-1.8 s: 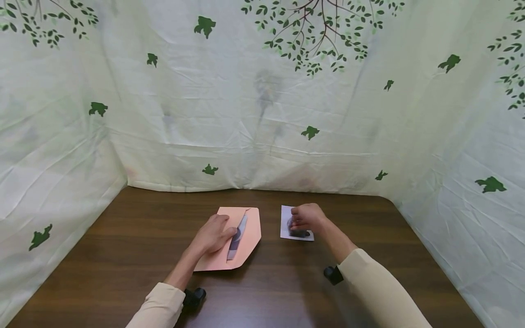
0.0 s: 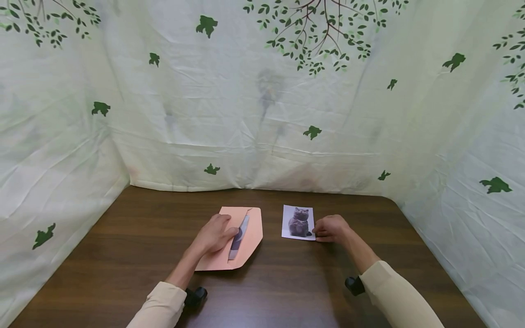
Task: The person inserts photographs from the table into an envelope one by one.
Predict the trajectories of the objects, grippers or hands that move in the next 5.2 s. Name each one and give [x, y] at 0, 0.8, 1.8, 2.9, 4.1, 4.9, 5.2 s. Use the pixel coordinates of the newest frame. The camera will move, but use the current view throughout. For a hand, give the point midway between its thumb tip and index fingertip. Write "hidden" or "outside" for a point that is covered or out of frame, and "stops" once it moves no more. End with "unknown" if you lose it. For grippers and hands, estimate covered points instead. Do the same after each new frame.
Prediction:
gray cat photograph: [299, 222] [296, 222] [296, 223] [294, 214] [270, 227] [256, 232] [251, 233]
right hand: [306, 228] [304, 229] [302, 226] [300, 215] [276, 223] [262, 227] [257, 227]

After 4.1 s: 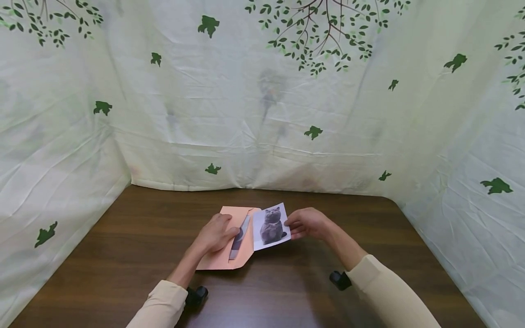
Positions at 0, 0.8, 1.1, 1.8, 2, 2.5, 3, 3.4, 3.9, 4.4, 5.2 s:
gray cat photograph: [271, 227] [257, 231] [252, 232] [247, 234] [245, 234] [242, 234] stops
right hand: [277, 223] [263, 226] [257, 227] [250, 228] [247, 230] [239, 231] stops

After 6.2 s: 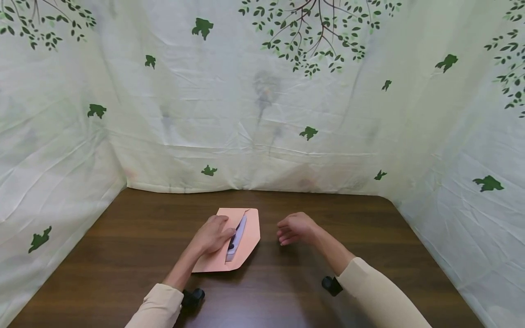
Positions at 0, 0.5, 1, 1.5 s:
right hand: [270, 225] [296, 226] [302, 230] [306, 232]

